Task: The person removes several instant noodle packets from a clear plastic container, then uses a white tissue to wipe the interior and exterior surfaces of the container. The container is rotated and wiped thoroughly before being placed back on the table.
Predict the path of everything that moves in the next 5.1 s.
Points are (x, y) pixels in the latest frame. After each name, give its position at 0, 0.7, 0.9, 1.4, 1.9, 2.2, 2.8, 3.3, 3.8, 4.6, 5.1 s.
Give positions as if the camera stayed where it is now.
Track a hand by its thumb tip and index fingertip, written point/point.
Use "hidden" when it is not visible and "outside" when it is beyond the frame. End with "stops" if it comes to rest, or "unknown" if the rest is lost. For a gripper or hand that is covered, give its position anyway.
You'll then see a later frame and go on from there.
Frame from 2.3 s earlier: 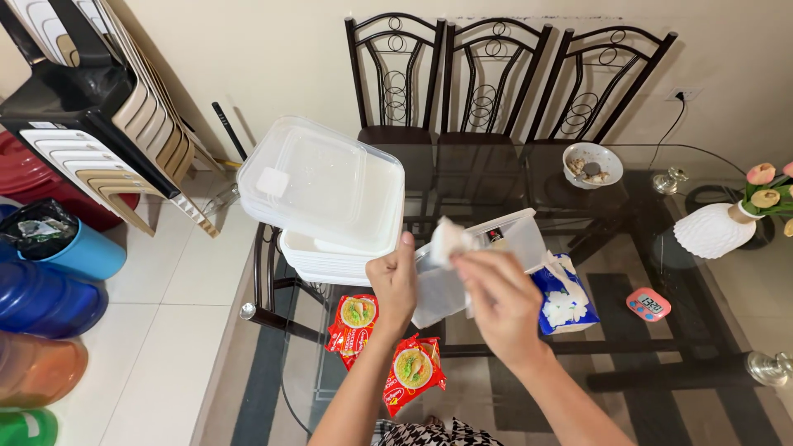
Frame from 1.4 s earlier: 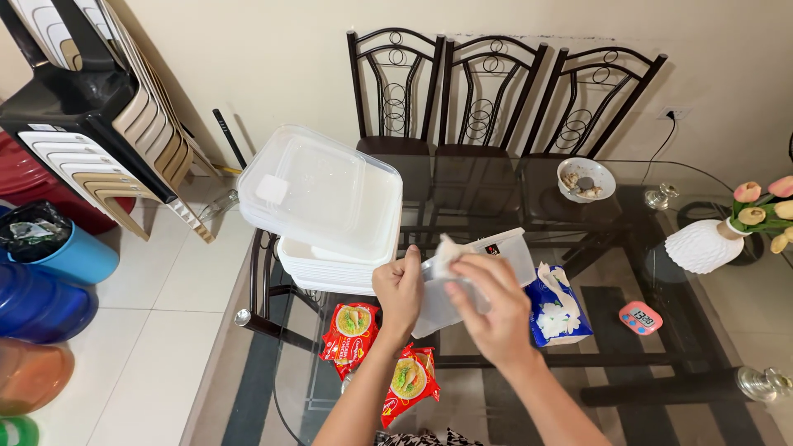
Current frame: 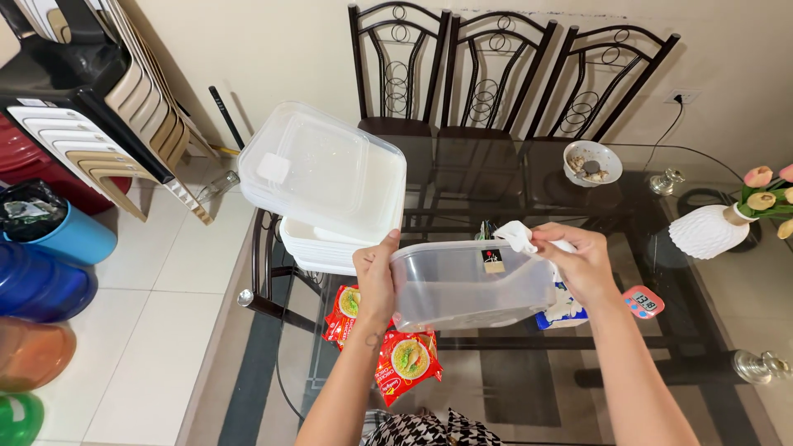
clear plastic container: (471, 285) (452, 271) (416, 295) (438, 276) (433, 275) (449, 262) (500, 268) (488, 195) (505, 232) (504, 229) (488, 224)
white tissue: (520, 238) (499, 215) (469, 237) (442, 271) (460, 262) (444, 273) (510, 245) (541, 224) (491, 166) (464, 235) (450, 272)
left hand: (391, 231)/(387, 272) (414, 213)/(406, 262) (461, 230)/(439, 259) (401, 228)/(407, 277) (370, 215)/(383, 260) (415, 208)/(406, 250) (486, 283)/(484, 290) (447, 244)/(413, 197) (426, 244)/(435, 222) (418, 242)/(429, 217) (424, 241)/(419, 208)
right hand: (535, 247)/(533, 233) (509, 232)/(512, 221) (467, 268)/(471, 257) (457, 285)/(454, 267) (466, 275)/(463, 264) (458, 289)/(442, 274) (521, 248)/(502, 233) (544, 224)/(543, 208) (485, 176)/(486, 162) (438, 264)/(429, 263) (456, 280)/(453, 279)

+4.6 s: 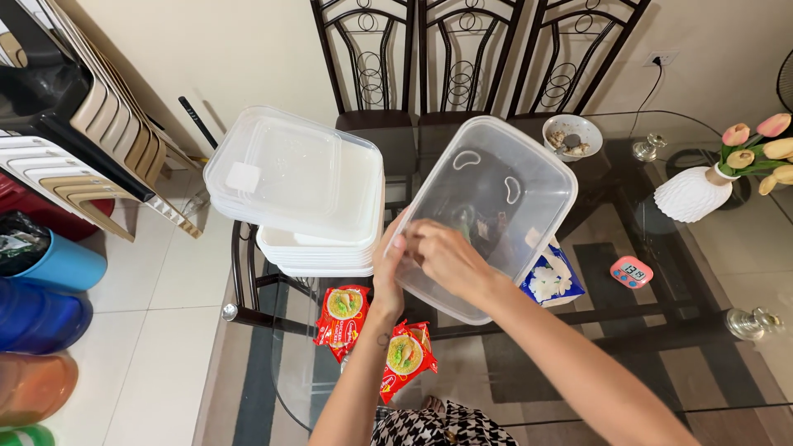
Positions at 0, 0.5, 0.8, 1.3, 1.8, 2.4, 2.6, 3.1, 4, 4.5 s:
clear plastic container: (483, 217) (465, 213) (464, 220) (450, 236) (441, 243) (426, 246) (429, 229) (401, 204) (425, 217) (424, 222)
white tissue: (445, 226) (435, 264) (434, 266) hidden hidden (430, 277) (437, 254) hidden hidden (423, 264)
left hand: (396, 238)/(408, 210) (401, 238)/(395, 204) (417, 248)/(402, 211) (420, 254)/(401, 221) (421, 256)/(402, 226) (395, 232)/(383, 218) (380, 207)/(352, 173) (378, 246)/(368, 224) (396, 259)/(374, 228) (400, 261)/(376, 229)
right hand: (421, 258)/(412, 258) (442, 272)/(439, 271) (436, 265)/(440, 262) (447, 250)/(449, 251) (446, 276)/(436, 265) (440, 315)/(428, 289) (450, 269)/(443, 261) (394, 297)/(385, 263) (434, 299)/(411, 275) (436, 293)/(415, 276)

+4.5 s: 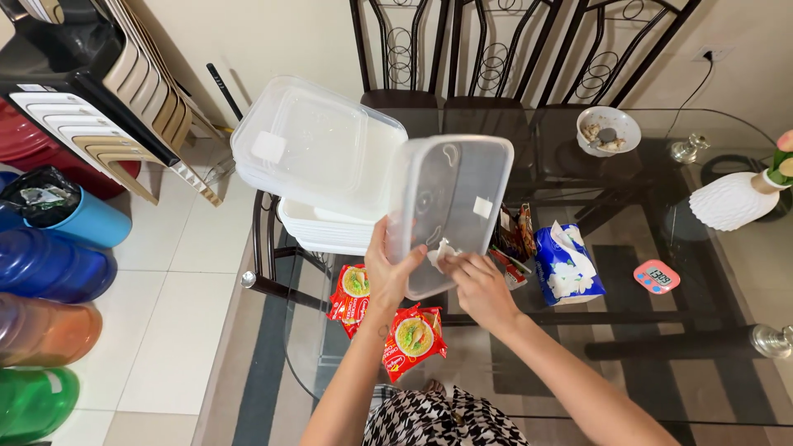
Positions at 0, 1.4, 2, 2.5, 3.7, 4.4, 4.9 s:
clear plastic container: (451, 211) (463, 220) (496, 251) (511, 260) (495, 263) (477, 229) (475, 223)
white tissue: (445, 254) (448, 274) (423, 228) (438, 249) (442, 241) (465, 231) (480, 223)
left hand: (424, 247)/(401, 214) (397, 227)/(402, 220) (412, 232)/(438, 233) (421, 229)/(447, 237) (444, 249)/(436, 246) (430, 236)/(420, 227) (425, 229)/(413, 214)
right hand: (455, 284)/(435, 265) (456, 288)/(440, 265) (431, 253)/(423, 235) (435, 240)/(434, 231) (446, 246)/(440, 229) (438, 264)/(437, 252) (493, 239)/(476, 228)

